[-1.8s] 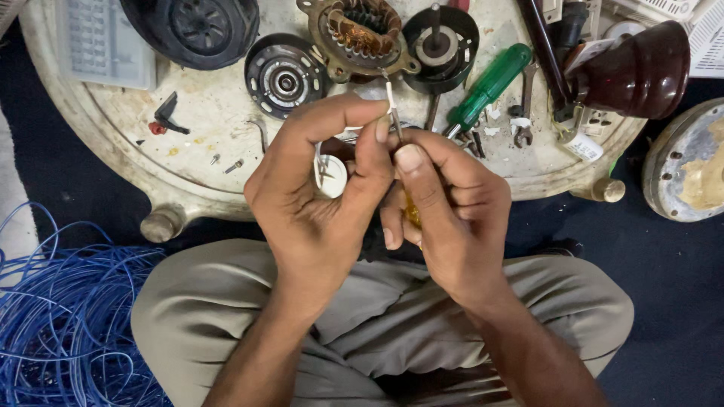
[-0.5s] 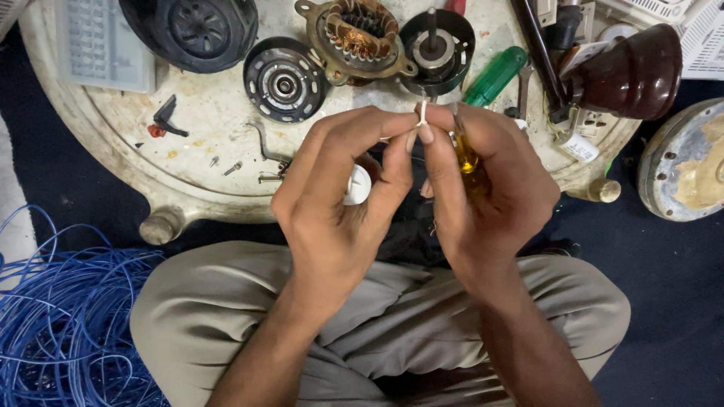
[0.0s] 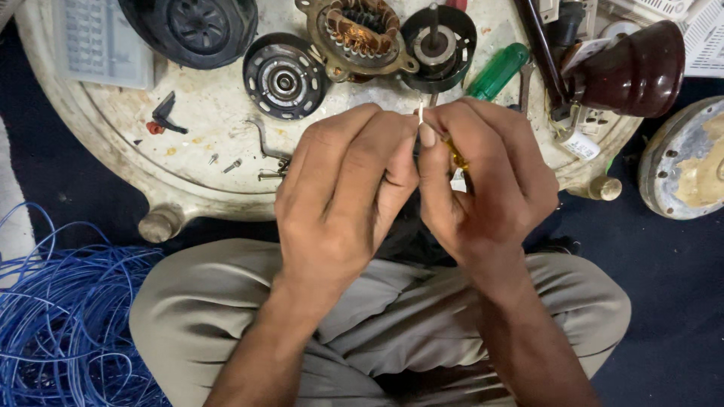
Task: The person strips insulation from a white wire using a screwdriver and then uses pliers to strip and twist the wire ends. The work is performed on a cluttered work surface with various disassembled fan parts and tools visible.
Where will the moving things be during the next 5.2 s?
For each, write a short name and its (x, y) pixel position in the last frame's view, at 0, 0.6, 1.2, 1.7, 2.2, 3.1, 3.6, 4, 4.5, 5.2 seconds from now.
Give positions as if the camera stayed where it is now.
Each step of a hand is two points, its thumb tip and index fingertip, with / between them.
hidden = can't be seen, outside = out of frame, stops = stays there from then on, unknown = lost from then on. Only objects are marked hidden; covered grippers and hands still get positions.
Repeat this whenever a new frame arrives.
white capacitor with wire leads: (420, 116) (364, 187) (336, 167) (343, 168) (415, 107) (342, 161) (327, 157) (309, 147) (300, 146) (311, 150)
yellow-handled screwdriver: (456, 155) (528, 126) (488, 128) (472, 134) (478, 136) (473, 123) (433, 157) (401, 126) (400, 159) (396, 142)
left hand: (407, 138)/(395, 119) (412, 158)/(399, 135) (384, 127)/(377, 123) (389, 127)/(374, 115) (406, 132)/(395, 108) (389, 111)/(385, 108) (369, 116)/(367, 103) (358, 101)/(351, 95) (354, 102)/(343, 93) (362, 106)/(352, 97)
right hand: (428, 120)/(442, 110) (498, 66)/(496, 58) (417, 115)/(433, 104) (418, 119)/(414, 110) (423, 112)/(425, 112) (427, 111)/(421, 93) (446, 115)/(409, 115) (405, 138)/(389, 107) (404, 138)/(374, 103) (397, 134)/(376, 104)

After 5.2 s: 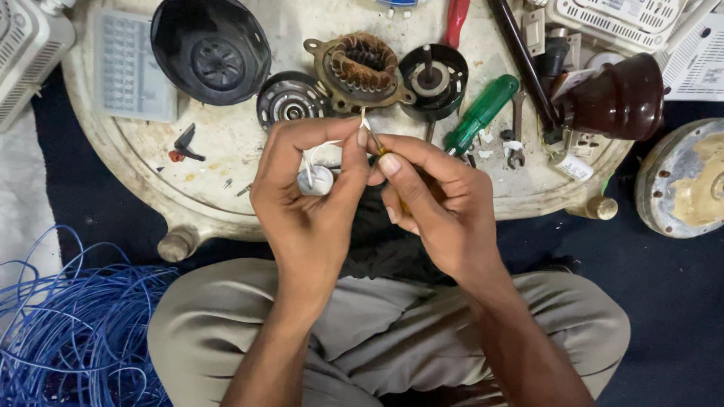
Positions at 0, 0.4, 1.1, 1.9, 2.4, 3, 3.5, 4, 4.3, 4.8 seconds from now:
white capacitor with wire leads: (316, 180) (322, 182) (322, 186) (341, 189) (343, 197) (349, 194) (352, 214) (349, 214) stops
yellow-handled screwdriver: (390, 172) (388, 152) (399, 144) (432, 179) (447, 153) (440, 172) (409, 202) stops
left hand: (358, 143)/(349, 136) (357, 141)/(350, 132) (361, 142)/(360, 128) (392, 163)/(391, 151) (395, 163)/(384, 151) (394, 163)/(392, 147) (359, 142)/(360, 123) (356, 141)/(360, 127) (357, 144)/(361, 133) (356, 147)/(360, 136)
right hand: (391, 165)/(372, 139) (394, 166)/(380, 138) (394, 159)/(380, 127) (429, 139)/(413, 139) (418, 145)/(417, 134) (457, 126)/(416, 135) (404, 166)/(369, 166) (401, 170)/(364, 172) (406, 169)/(367, 174) (409, 169)/(364, 171)

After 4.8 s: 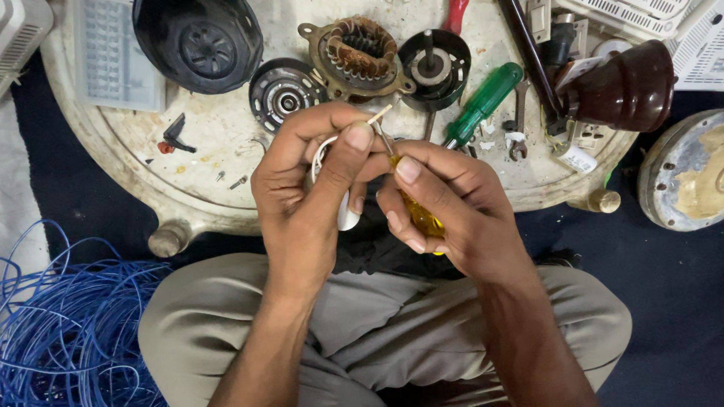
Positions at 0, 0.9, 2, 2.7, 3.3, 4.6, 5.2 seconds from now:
white capacitor with wire leads: (345, 210) (326, 179) (360, 239) (350, 216) (352, 217) (312, 177) (329, 185)
yellow-handled screwdriver: (412, 200) (410, 198) (435, 182) (411, 142) (414, 148) (383, 136) (441, 150)
left hand: (355, 138)/(360, 127) (363, 137)/(367, 131) (370, 157)/(381, 151) (359, 131)/(373, 126) (365, 137)/(369, 135) (366, 147)/(356, 140) (386, 150)/(382, 130)
right hand: (411, 163)/(364, 164) (407, 160)/(379, 163) (467, 113)/(431, 117) (412, 160)/(406, 124) (409, 166)/(406, 128) (398, 155)/(392, 128) (410, 163)/(416, 121)

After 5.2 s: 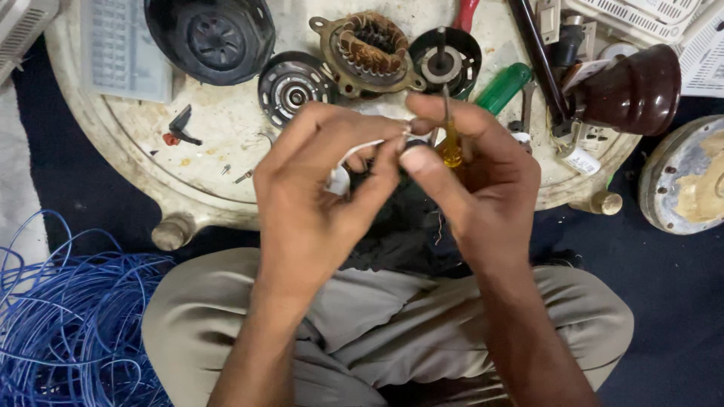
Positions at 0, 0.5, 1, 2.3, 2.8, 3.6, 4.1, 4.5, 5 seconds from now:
white capacitor with wire leads: (338, 180) (339, 179) (320, 169) (313, 174) (309, 173) (320, 170) (344, 177) (356, 225) (352, 188)
yellow-handled screwdriver: (450, 147) (448, 162) (448, 177) (443, 179) (442, 185) (440, 180) (438, 136) (442, 167) (461, 165)
left hand: (396, 145)/(393, 124) (398, 147)/(394, 132) (368, 128)/(365, 122) (371, 138)/(366, 131) (368, 138)/(362, 126) (379, 141)/(366, 129) (393, 142)/(397, 127) (402, 149)/(412, 149) (419, 159)/(412, 139)
right hand: (419, 160)/(425, 117) (439, 123)/(411, 110) (410, 156)/(404, 117) (405, 160)/(405, 134) (402, 160)/(399, 131) (403, 151)/(404, 124) (423, 139)/(415, 104) (443, 123)/(419, 133) (459, 124)/(454, 122)

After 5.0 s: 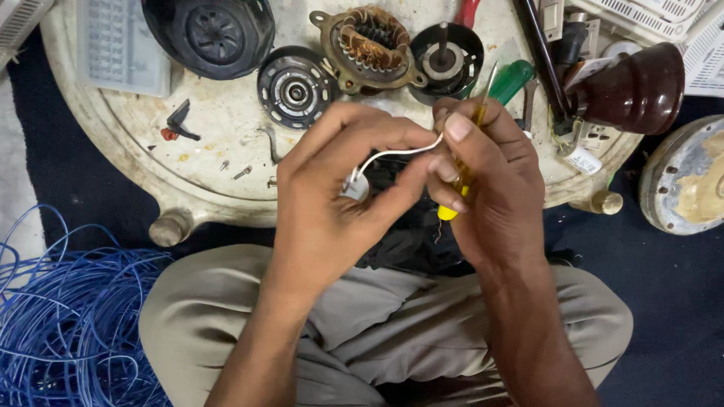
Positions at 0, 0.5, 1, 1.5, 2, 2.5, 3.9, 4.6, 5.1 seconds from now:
white capacitor with wire leads: (354, 187) (360, 186) (363, 179) (359, 185) (349, 184) (347, 184) (320, 172) (324, 177) (338, 170)
yellow-handled screwdriver: (465, 164) (474, 159) (497, 132) (503, 149) (474, 153) (486, 150) (406, 145) (404, 143) (404, 128)
left hand: (423, 159)/(417, 138) (413, 156)/(416, 133) (420, 149)/(419, 148) (412, 148)/(413, 123) (403, 137)/(389, 112) (409, 148)/(403, 137) (380, 129)/(367, 120) (375, 131)/(367, 115) (381, 124)/(374, 124)
right hand: (463, 123)/(458, 121) (471, 126)/(469, 118) (458, 127)/(466, 125) (462, 131)/(457, 128) (433, 142)/(430, 136) (448, 135)/(445, 121) (407, 162)/(397, 117) (405, 155)/(394, 124) (408, 145)/(406, 129)

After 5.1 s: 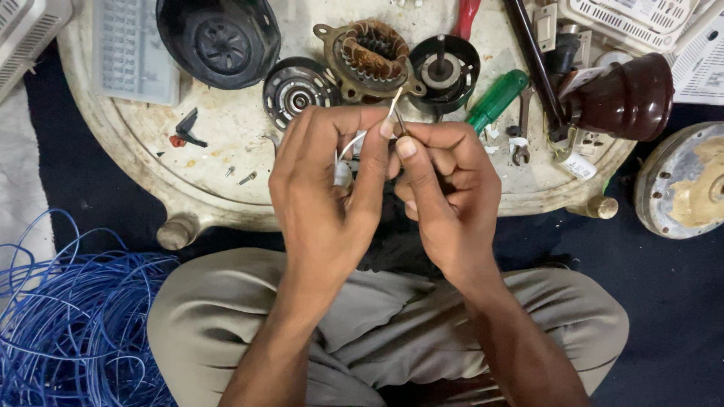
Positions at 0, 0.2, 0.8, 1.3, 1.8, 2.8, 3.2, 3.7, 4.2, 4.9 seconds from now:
white capacitor with wire leads: (342, 173) (345, 169) (340, 165) (356, 162) (355, 165) (355, 225) (360, 224) (336, 190) (338, 194) (379, 234)
yellow-handled screwdriver: (405, 133) (411, 175) (387, 122) (387, 111) (416, 172) (434, 138) (436, 128) (456, 137) (463, 152) (460, 146)
left hand: (383, 130)/(376, 129) (379, 125)/(376, 116) (370, 123)/(365, 119) (376, 121)/(374, 120) (379, 129)/(382, 120) (367, 143)/(389, 150) (379, 141)/(394, 143) (387, 159)/(387, 151) (396, 164)/(386, 148) (400, 169)/(399, 161)
right hand: (409, 149)/(407, 134) (406, 144)/(400, 135) (392, 140)/(383, 133) (394, 128)/(388, 124) (418, 132)/(393, 147) (411, 134)/(393, 116) (415, 127)/(405, 122) (429, 142)/(416, 139) (422, 160)/(424, 138) (439, 145)/(426, 141)

